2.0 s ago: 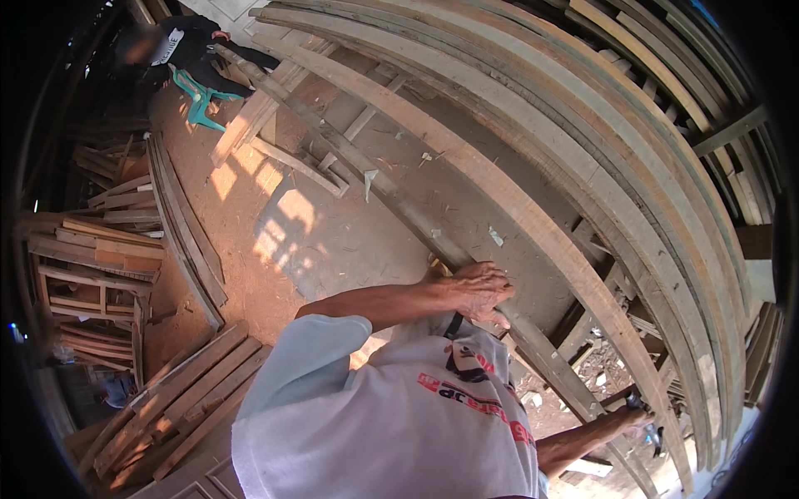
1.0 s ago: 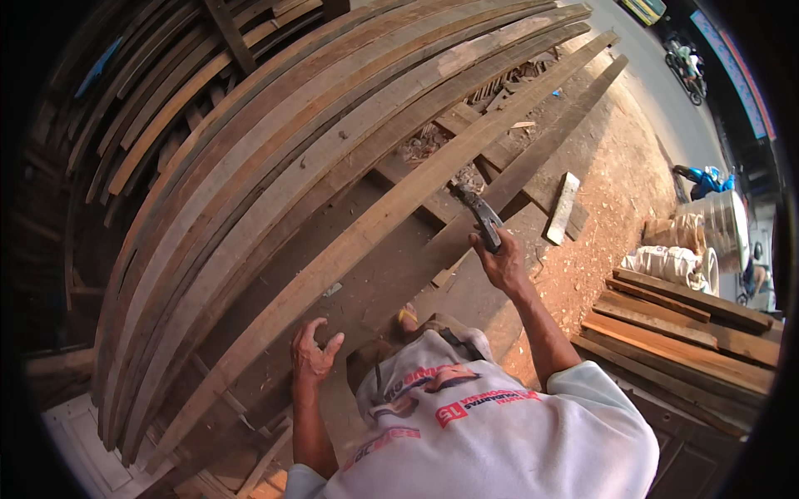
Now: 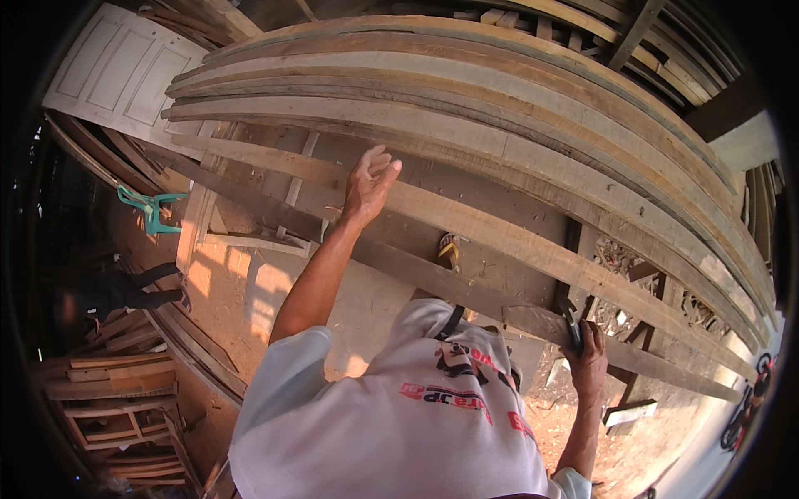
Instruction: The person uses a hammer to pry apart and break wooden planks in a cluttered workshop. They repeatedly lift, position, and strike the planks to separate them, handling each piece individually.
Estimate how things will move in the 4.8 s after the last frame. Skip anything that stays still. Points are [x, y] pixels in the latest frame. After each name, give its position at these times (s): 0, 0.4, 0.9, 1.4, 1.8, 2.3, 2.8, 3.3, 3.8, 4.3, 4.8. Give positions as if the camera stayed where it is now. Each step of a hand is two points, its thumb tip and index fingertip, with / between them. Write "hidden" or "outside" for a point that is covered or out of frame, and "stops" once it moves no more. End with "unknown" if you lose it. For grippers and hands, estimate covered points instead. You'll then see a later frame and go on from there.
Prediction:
long dark plank with white scrap: [399, 264] [391, 277] [392, 294] [399, 301] [387, 287] [471, 309] [402, 278] [407, 284] [419, 288] [506, 312] [510, 313]
long grey-brown saw-marked plank: [456, 152] [437, 153] [425, 164] [422, 160] [436, 167] [528, 190] [454, 162] [445, 165] [457, 169] [532, 204] [542, 203]
left hand: [396, 167]/[379, 151] [349, 113]/[315, 135] [338, 104]/[297, 127] [329, 91]/[295, 110] [336, 97]/[301, 111] [399, 261]/[406, 231] [367, 114]/[355, 138] [349, 117]/[361, 146] [347, 117]/[357, 142] [343, 120]/[351, 129] [360, 122]/[366, 132]

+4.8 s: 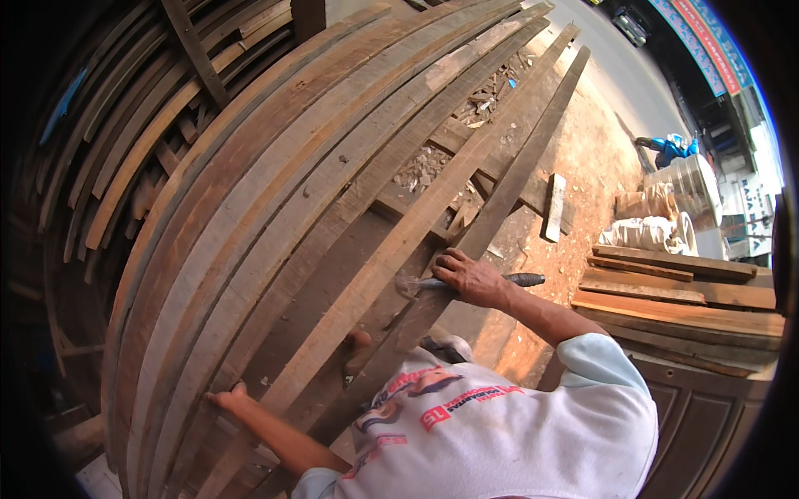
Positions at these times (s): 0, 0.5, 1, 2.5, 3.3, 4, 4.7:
claw hammer: [443, 283] [466, 280] [463, 207] [416, 181] [343, 212] [235, 266] [350, 330]
long dark plank with white scrap: [406, 334] [408, 329] [422, 315] [422, 315] [422, 315] [332, 386] [333, 381]
long grey-brown saw-marked plank: [318, 243] [325, 237] [325, 237] [342, 222] outside stops
left hand: [201, 388]/[210, 381] [278, 326]/[285, 318] [250, 312]/[220, 303] [253, 312]/[227, 302] [298, 394]/[275, 407] [306, 391]/[297, 402] [305, 390]/[297, 399]
right hand: [454, 289]/[438, 272] [455, 293]/[441, 273] [456, 177]/[453, 187] [408, 155]/[419, 160] [346, 193]/[346, 163] [264, 298]/[235, 305] [357, 334]/[339, 330]

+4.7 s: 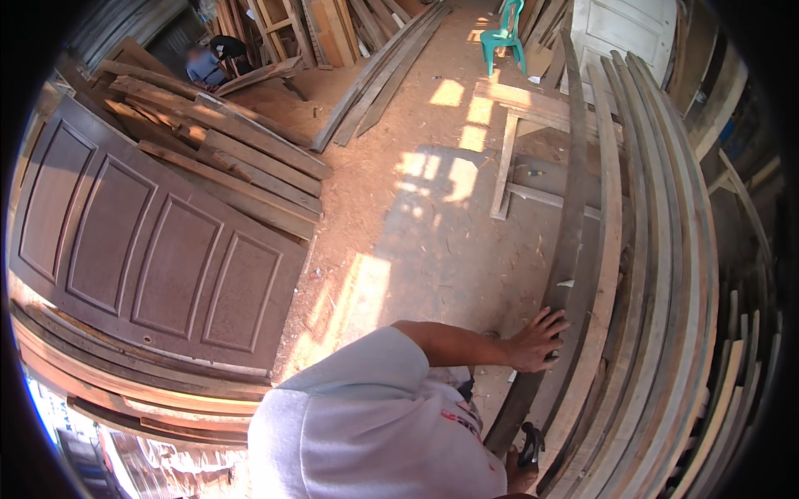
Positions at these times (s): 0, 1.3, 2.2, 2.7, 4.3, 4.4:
claw hammer: [529, 449] [486, 470] outside outside [518, 478] [517, 474]
long dark plank with white scrap: [529, 378] [539, 357] [504, 489] [588, 400] [621, 410] [621, 410]
left hand: [554, 362]/[558, 345] [566, 285]/[550, 273] [574, 294]/[571, 297] [604, 336]/[597, 348] [550, 359]/[538, 355] [536, 355]/[523, 350]
right hand: [524, 449]/[538, 443] [461, 464]/[491, 475] outside outside [538, 487]/[518, 482] [534, 481]/[514, 476]

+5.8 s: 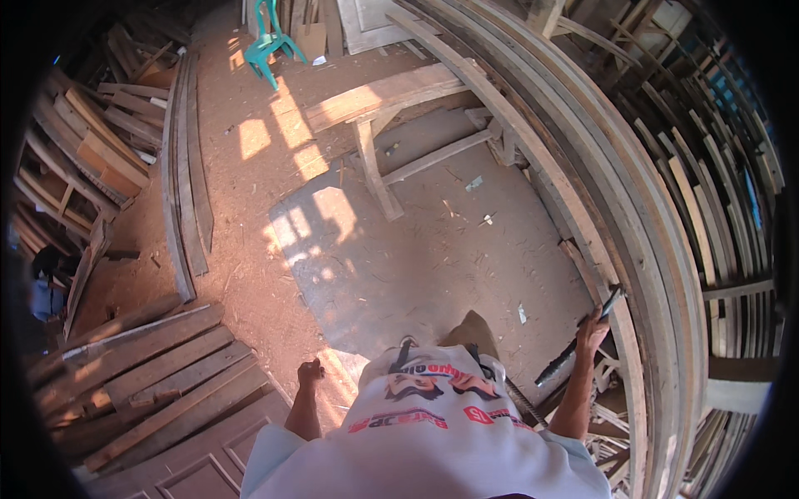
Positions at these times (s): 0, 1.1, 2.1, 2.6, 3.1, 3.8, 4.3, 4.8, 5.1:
claw hammer: [587, 331] [510, 183] [435, 113] [397, 126] [397, 122] [371, 132] [380, 130] [390, 161] [370, 176]
left hand: [317, 354]/[321, 363] [334, 277]/[330, 285] [349, 281]/[355, 291] [368, 302]/[376, 311] [337, 279]/[339, 285] [307, 304]/[317, 309] [318, 293]/[323, 297] [269, 289]/[267, 293] [229, 253]/[234, 258]
right hand: [599, 303]/[592, 318] [519, 155]/[516, 172] [430, 114]/[435, 120] [393, 120]/[399, 128] [393, 122]/[403, 131] [367, 138]/[378, 142] [354, 142]/[364, 148] [380, 167]/[384, 175] [361, 182]/[367, 186]

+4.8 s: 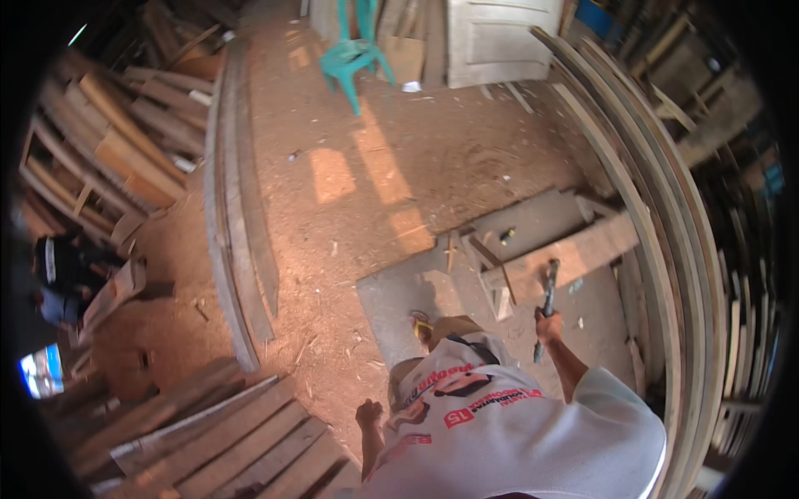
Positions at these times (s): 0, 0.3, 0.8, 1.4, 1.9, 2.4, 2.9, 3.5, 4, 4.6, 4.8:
claw hammer: [547, 306] [535, 333] hidden hidden hidden hidden [534, 481] [552, 486] [563, 484] [578, 482] [592, 477]
long light brown plank: [652, 249] [652, 249] [652, 249] [652, 249] [721, 450] [688, 445] [662, 434] [681, 463] hidden hidden hidden
left hand: [378, 401]/[374, 402] [331, 364]/[337, 368] [361, 402]/[361, 408] [559, 341]/[547, 333] [659, 416]/[667, 400] [656, 399]/[661, 385] [645, 388]/[661, 376] [644, 439]/[658, 418] [624, 451]/[640, 435] [626, 451]/[644, 436] [635, 452]/[650, 434]
right hand: [535, 309]/[538, 319] [527, 340]/[529, 343] [473, 461]/[472, 466] [507, 468]/[500, 467] [517, 473]/[508, 472] [505, 472]/[497, 470] [537, 477]/[523, 483] [552, 485]/[540, 490] [561, 482]/[552, 487] [573, 485]/[567, 488] [587, 489]/[584, 489]

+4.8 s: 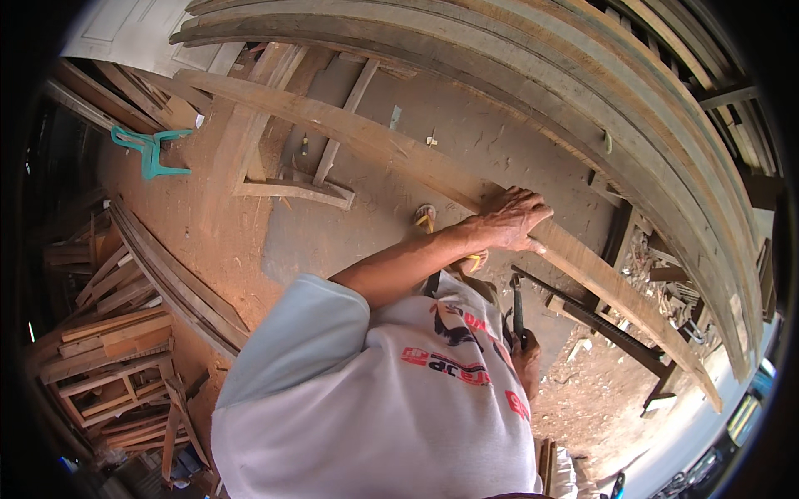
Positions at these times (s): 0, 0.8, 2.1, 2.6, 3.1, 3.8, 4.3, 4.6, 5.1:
claw hammer: [517, 312] [442, 195] [576, 206] [355, 126] [346, 169] [494, 215] [590, 247] [589, 218] [507, 223]
long light brown plank: [468, 190] [484, 200] [445, 187] [437, 171] [442, 179] [432, 181] [430, 177] [436, 179] [448, 180]
left hand: [536, 252]/[548, 210] [334, 111]/[341, 110] [374, 146]/[370, 146] [390, 146]/[391, 143] [379, 158]/[381, 151] [377, 151]/[377, 143] [375, 153]/[378, 147] [374, 150]/[377, 145] [366, 146]/[364, 144]
right hand: [514, 333]/[518, 332] [425, 221]/[439, 223] [529, 172]/[525, 186] [325, 156]/[345, 145] [345, 189]/[353, 169] [433, 213]/[446, 209] [605, 228]/[570, 230] [524, 198]/[531, 202] [500, 275]/[517, 278]

